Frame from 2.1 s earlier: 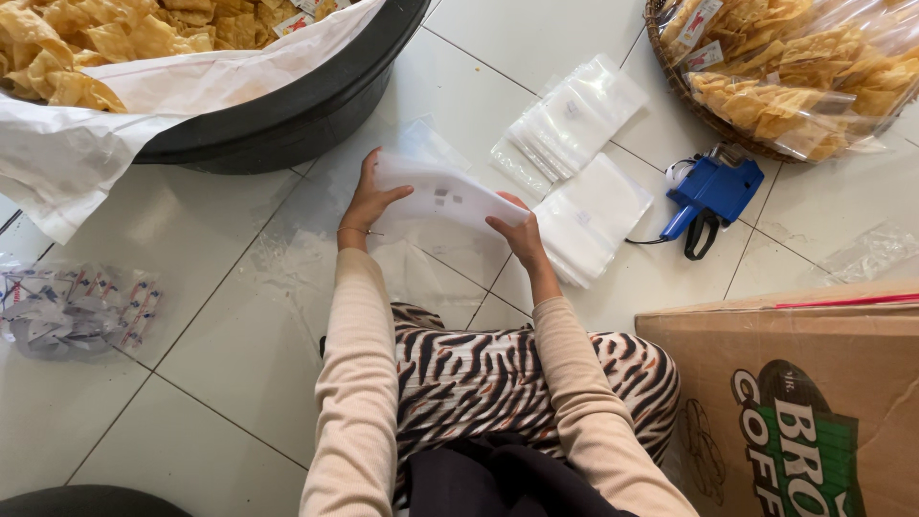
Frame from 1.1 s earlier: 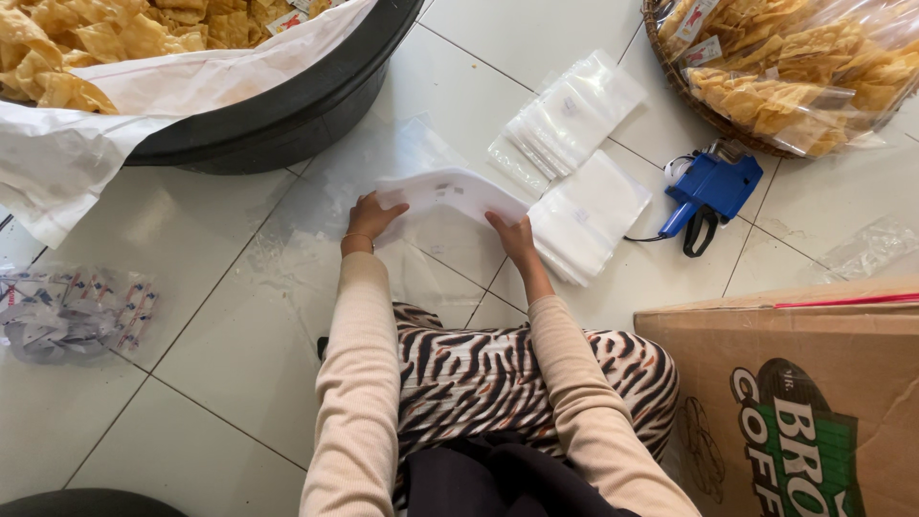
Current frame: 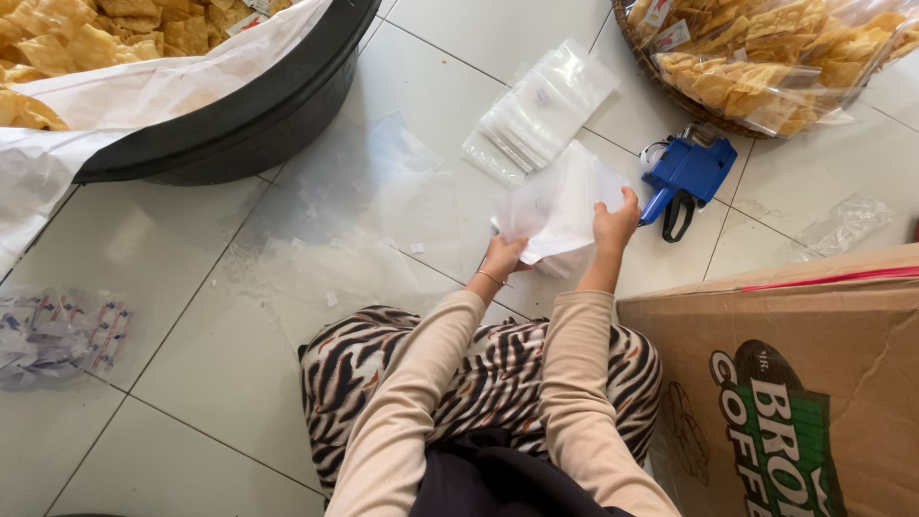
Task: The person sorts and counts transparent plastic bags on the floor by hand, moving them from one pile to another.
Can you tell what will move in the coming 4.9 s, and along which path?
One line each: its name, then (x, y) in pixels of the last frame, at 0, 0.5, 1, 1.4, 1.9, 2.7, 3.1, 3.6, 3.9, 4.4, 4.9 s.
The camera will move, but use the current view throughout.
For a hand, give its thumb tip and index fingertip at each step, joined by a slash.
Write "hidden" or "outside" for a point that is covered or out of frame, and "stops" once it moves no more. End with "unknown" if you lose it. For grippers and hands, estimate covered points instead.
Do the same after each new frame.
bunch of clear plastic bags: (385, 208) (385, 208) (385, 208) (377, 220) (417, 209) (426, 202) (425, 181) (424, 215) (403, 236) (409, 264) (428, 271)
left hand: (526, 237)/(531, 239) (548, 253)/(530, 263) (356, 204)/(343, 200) (275, 211)/(257, 215) (384, 210)/(369, 233) (409, 210)/(387, 198) (376, 172)/(389, 167) (379, 197)/(387, 196) (376, 220)/(388, 205) (385, 241)/(392, 237) (420, 255)/(432, 230)
right hand: (599, 200)/(628, 183) (575, 220)/(595, 205) (480, 222)/(477, 208) (447, 248)/(463, 244) (446, 243)/(462, 247) (448, 246)/(458, 259) (453, 218)/(491, 182) (466, 223)/(483, 181) (433, 232)/(441, 204) (424, 239)/(437, 185) (433, 279)/(440, 266)

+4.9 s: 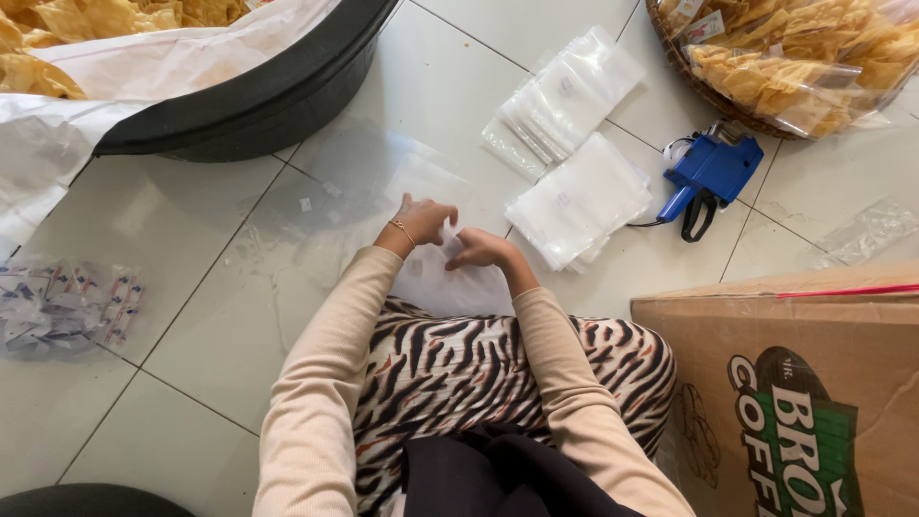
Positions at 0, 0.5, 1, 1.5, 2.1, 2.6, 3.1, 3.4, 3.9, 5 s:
bunch of clear plastic bags: (448, 258) (439, 214) (429, 222) (438, 209) (450, 206) (465, 167) (483, 181) (517, 164) (598, 146) (560, 189)
left hand: (438, 242)/(452, 218) (394, 161)/(360, 136) (408, 193)/(393, 195) (415, 191)/(391, 185) (442, 205)/(430, 201) (448, 184)/(453, 171) (446, 202)/(443, 195) (419, 170)/(434, 159) (482, 199)/(509, 173) (441, 223)/(435, 209)
right hand: (450, 267)/(457, 254) (472, 212)/(473, 208) (462, 230)/(468, 232) (471, 212)/(480, 208) (468, 215)/(472, 208) (476, 191)/(491, 166) (498, 182)/(493, 172) (547, 166)/(549, 152) (577, 188)/(591, 179) (603, 219)/(628, 186)

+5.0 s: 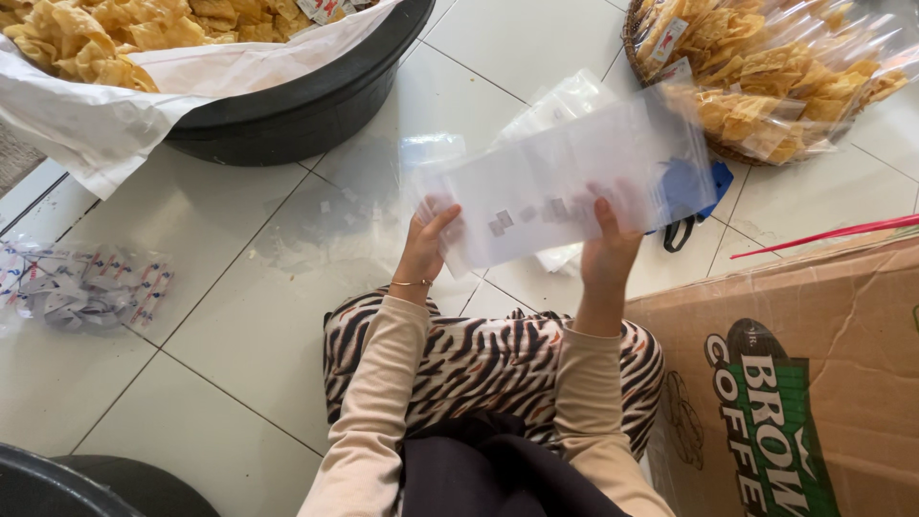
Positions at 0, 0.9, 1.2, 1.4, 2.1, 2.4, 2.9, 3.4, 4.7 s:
bunch of clear plastic bags: (560, 184) (504, 221) (503, 214) (505, 209) (497, 211) (500, 208) (498, 210) (503, 191) (490, 232)
left hand: (456, 208)/(451, 196) (459, 228)/(448, 230) (453, 233)/(441, 239) (449, 234)/(434, 236) (457, 223)/(444, 231) (453, 225)/(440, 226) (454, 227)/(441, 226) (468, 196)/(467, 188) (475, 213)/(460, 196)
right hand: (597, 201)/(618, 176) (546, 237)/(563, 227) (564, 225)/(593, 212) (572, 201)/(605, 199) (536, 213)/(548, 212) (563, 197)/(590, 188) (545, 201)/(565, 195) (548, 193)/(579, 165) (502, 230)/(498, 219)

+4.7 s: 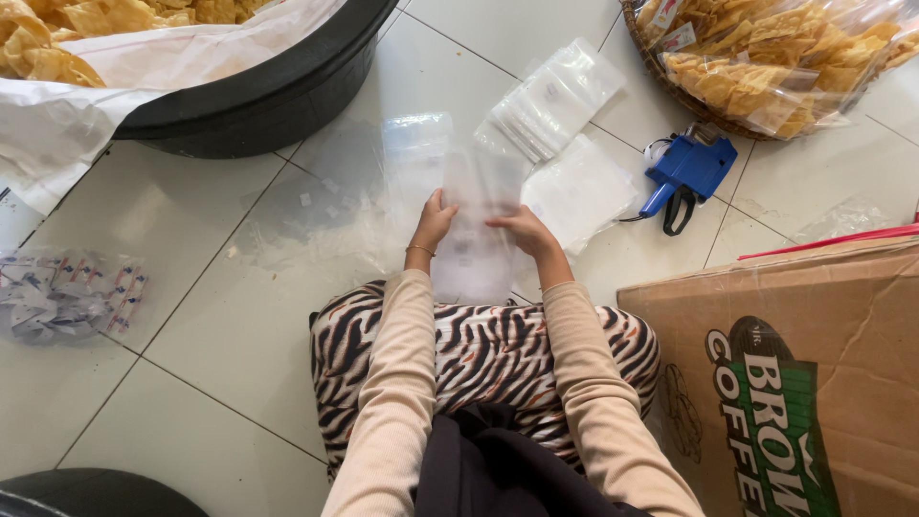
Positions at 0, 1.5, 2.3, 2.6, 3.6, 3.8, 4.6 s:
bunch of clear plastic bags: (477, 223) (516, 158) (502, 172) (492, 188) (472, 166) (488, 123) (516, 197)
left hand: (460, 203)/(444, 185) (449, 179)/(458, 171) (459, 189)/(455, 182) (444, 203)/(433, 200) (449, 179)/(447, 174) (472, 192)/(479, 180) (483, 194)/(474, 200)
right hand: (489, 221)/(484, 209) (532, 172)/(545, 150) (557, 165)/(559, 149) (595, 171)/(586, 157) (492, 202)/(491, 215) (511, 186)/(473, 182) (553, 186)/(556, 185)

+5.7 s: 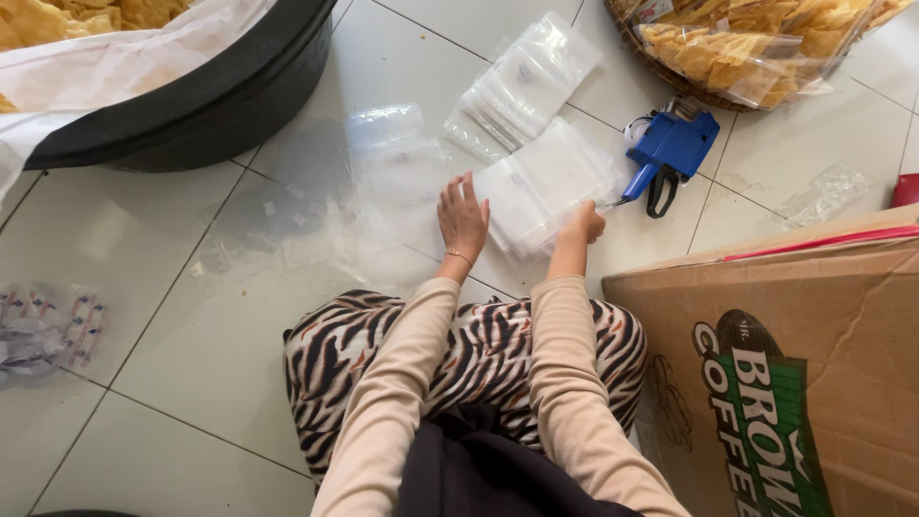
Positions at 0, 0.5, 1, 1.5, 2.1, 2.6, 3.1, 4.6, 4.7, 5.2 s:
left hand: (488, 205)/(465, 176) (494, 203)/(480, 182) (510, 208)/(489, 187) (533, 232)/(508, 190) (529, 256)/(520, 269) (526, 251)/(510, 252) (528, 251)/(520, 249) (499, 220)/(475, 203) (502, 220)/(475, 203) (513, 228)/(491, 209)
right hand: (587, 203)/(585, 211) (571, 192)/(590, 189) (574, 191)/(597, 199) (572, 195)/(583, 206) (574, 145)/(596, 136) (555, 130)/(568, 128) (556, 127)/(574, 116) (632, 173)/(634, 170) (610, 198)/(606, 207) (570, 235)/(566, 248)

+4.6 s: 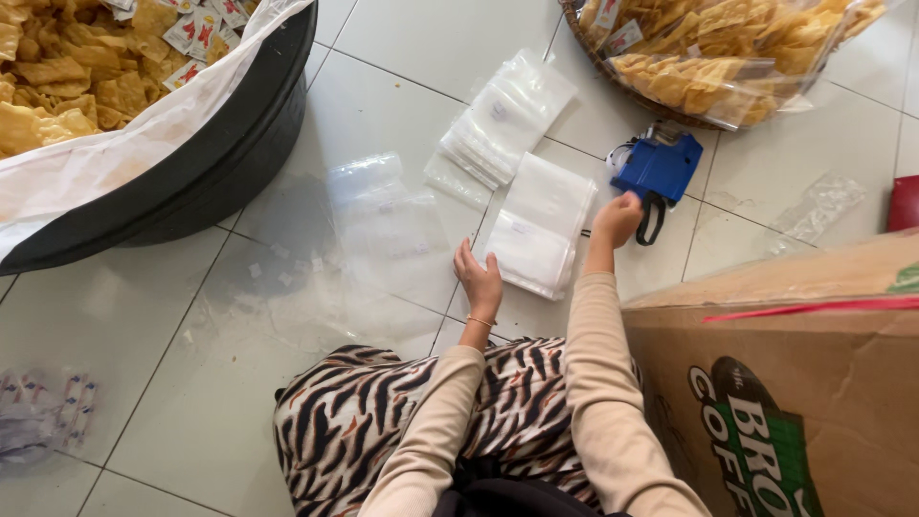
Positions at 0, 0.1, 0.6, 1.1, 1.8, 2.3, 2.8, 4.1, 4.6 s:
thin bunch of clear plastic bags: (388, 230) (388, 230) (388, 230) (388, 230) (388, 230) (388, 230) (388, 230) (422, 223) (443, 215)
left hand: (491, 255)/(465, 240) (494, 254)/(466, 239) (507, 261)/(483, 242) (499, 248)/(478, 226) (515, 245)/(497, 218) (512, 241)/(503, 213) (475, 225)/(471, 211) (404, 222)/(402, 211) (413, 210)/(413, 199)
right hand: (624, 193)/(626, 189) (604, 218)/(601, 227) (566, 261)/(563, 274) (577, 232)/(572, 237) (571, 232)/(569, 231) (548, 239)/(579, 241) (488, 234)/(494, 214) (449, 226)/(489, 203) (444, 247)/(447, 216)

